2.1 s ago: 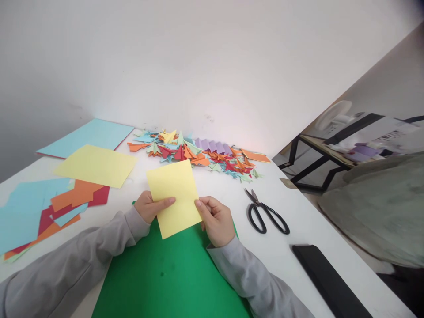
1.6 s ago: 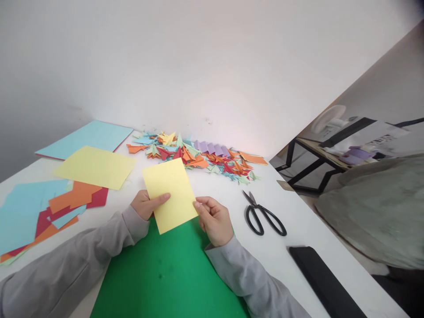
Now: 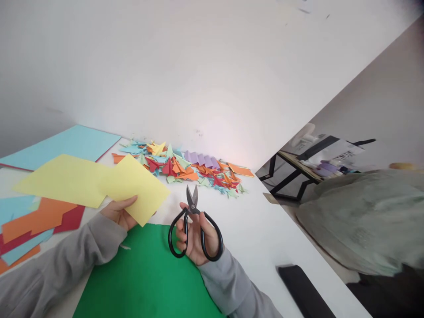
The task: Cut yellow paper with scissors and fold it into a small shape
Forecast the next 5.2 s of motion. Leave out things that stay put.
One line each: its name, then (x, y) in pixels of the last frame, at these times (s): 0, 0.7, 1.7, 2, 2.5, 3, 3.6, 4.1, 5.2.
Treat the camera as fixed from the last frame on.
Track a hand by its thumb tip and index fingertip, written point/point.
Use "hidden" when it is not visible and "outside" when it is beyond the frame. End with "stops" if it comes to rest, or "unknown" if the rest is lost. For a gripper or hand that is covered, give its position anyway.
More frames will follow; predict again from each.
black-handled scissors: (194, 221) (186, 227) (176, 245) (176, 243) (181, 238) stops
small yellow paper square: (137, 189) (142, 199) (137, 197) (138, 199) (143, 201) stops
left hand: (140, 198)/(140, 185) (142, 199)/(142, 190) (136, 192)/(136, 188) (138, 195)/(139, 187) (144, 200)/(143, 193) (146, 203)/(144, 195) (150, 208)/(146, 195) stops
right hand: (199, 212)/(181, 205) (192, 218)/(177, 215) (188, 226)/(161, 243) (187, 224)/(157, 235) (191, 215)/(171, 205) (186, 218)/(168, 208) (188, 216)/(164, 212) (192, 215)/(163, 214) (192, 214)/(165, 213)

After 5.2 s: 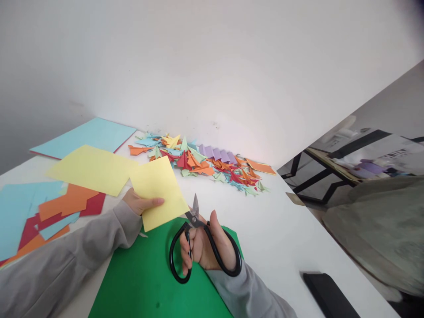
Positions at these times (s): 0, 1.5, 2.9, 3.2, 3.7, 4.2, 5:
small yellow paper square: (158, 193) (159, 196) (158, 196) (158, 197) (160, 200) stops
left hand: (165, 198)/(162, 185) (165, 202)/(164, 189) (163, 203)/(164, 190) (165, 205)/(164, 190) (165, 207)/(165, 193) (165, 205)/(165, 192) (162, 199)/(163, 190)
right hand: (209, 208)/(181, 206) (207, 211)/(180, 234) (209, 208)/(178, 208) (206, 211)/(180, 229) (206, 210)/(176, 227) (210, 208)/(178, 206) (213, 210)/(181, 207)

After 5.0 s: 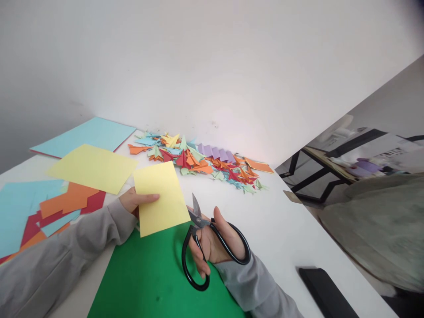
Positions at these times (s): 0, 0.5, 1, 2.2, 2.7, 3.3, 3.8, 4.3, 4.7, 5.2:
small yellow paper square: (160, 198) (159, 198) (157, 195) (159, 198) (159, 197) (164, 210) (163, 208) (164, 213) (163, 208) (167, 220)
left hand: (161, 196)/(162, 188) (162, 195)/(162, 187) (162, 195)/(161, 187) (163, 197)/(163, 188) (164, 196)/(163, 187) (163, 196)/(168, 194) (165, 200)/(166, 191) (167, 205)/(169, 198) (165, 201)/(166, 193) (166, 206)/(172, 200)
right hand: (211, 207)/(180, 205) (211, 207)/(178, 206) (211, 210)/(199, 265) (209, 207)/(175, 223) (213, 206)/(180, 202) (211, 208)/(177, 213) (210, 207)/(175, 212) (208, 207)/(175, 217) (214, 205)/(180, 203) (212, 208)/(178, 211)

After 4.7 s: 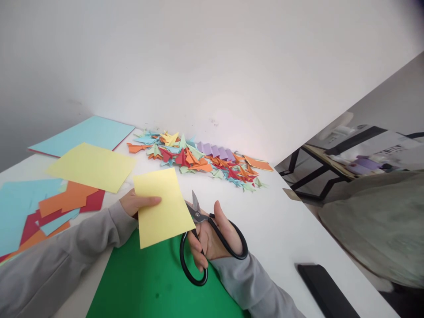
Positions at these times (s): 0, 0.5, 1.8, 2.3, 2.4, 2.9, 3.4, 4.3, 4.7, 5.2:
small yellow paper square: (162, 207) (167, 218) (166, 227) (167, 223) (170, 229) (170, 233) (171, 232) (170, 228) (169, 233) (170, 230)
left hand: (165, 199)/(165, 191) (166, 204)/(171, 198) (166, 207)/(171, 201) (166, 204)/(171, 197) (168, 208)/(177, 200) (164, 201)/(172, 204) (166, 200)/(175, 200) (164, 200)/(169, 197) stops
right hand: (214, 203)/(180, 201) (212, 206)/(177, 209) (210, 208)/(177, 243) (213, 204)/(177, 209) (212, 205)/(180, 203) (212, 203)/(178, 203) (211, 204)/(182, 198) (212, 203)/(183, 196) (211, 205)/(179, 204) (211, 204)/(181, 198)

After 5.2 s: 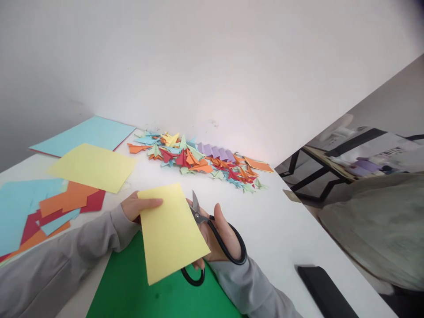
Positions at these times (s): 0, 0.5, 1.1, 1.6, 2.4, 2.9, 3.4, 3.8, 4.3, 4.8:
small yellow paper square: (170, 231) (169, 237) (173, 240) (174, 242) (171, 251) (173, 250) (174, 248) (174, 255) (174, 259) (175, 255)
left hand: (165, 201)/(169, 199) (166, 205)/(171, 203) (168, 206)/(176, 205) (167, 202)/(167, 211) (169, 206)/(168, 216) (169, 205)/(167, 216) (168, 204)/(168, 214) (170, 209)/(169, 220) stops
right hand: (211, 205)/(181, 198) (212, 205)/(178, 207) (212, 203)/(182, 199) (212, 203)/(181, 200) (212, 204)/(177, 208) (212, 203)/(179, 204) (213, 202)/(181, 201) (213, 203)/(180, 203) (212, 203)/(181, 202) (213, 202)/(183, 199)

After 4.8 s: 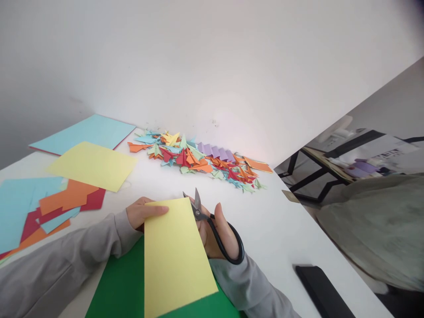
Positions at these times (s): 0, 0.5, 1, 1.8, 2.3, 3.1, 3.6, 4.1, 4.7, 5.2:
black-handled scissors: (205, 223) (205, 223) (230, 207) (266, 229) stops
small yellow paper square: (176, 254) (176, 257) (174, 238) (169, 237) (192, 225) (191, 207) (195, 203) (192, 205) (196, 202) (186, 218)
small yellow paper square: hidden hidden hidden (158, 259) (159, 253) (112, 179) (108, 178) stops
left hand: (172, 208)/(170, 219) (172, 209)/(170, 219) (168, 200)/(167, 209) (166, 207)/(166, 206) (162, 215)/(165, 202) (105, 166)/(116, 155) (147, 196)/(140, 187) (173, 220)/(185, 220) (175, 218)/(171, 225) (166, 202)/(170, 185)
right hand: (213, 202)/(183, 198) (216, 201)/(187, 198) (238, 196)/(227, 193) (260, 225)/(267, 220) (198, 214)/(197, 219) (205, 203)/(203, 207) (209, 200)/(206, 204) (207, 202)/(203, 203) (210, 199)/(207, 201) (216, 196)/(210, 189)

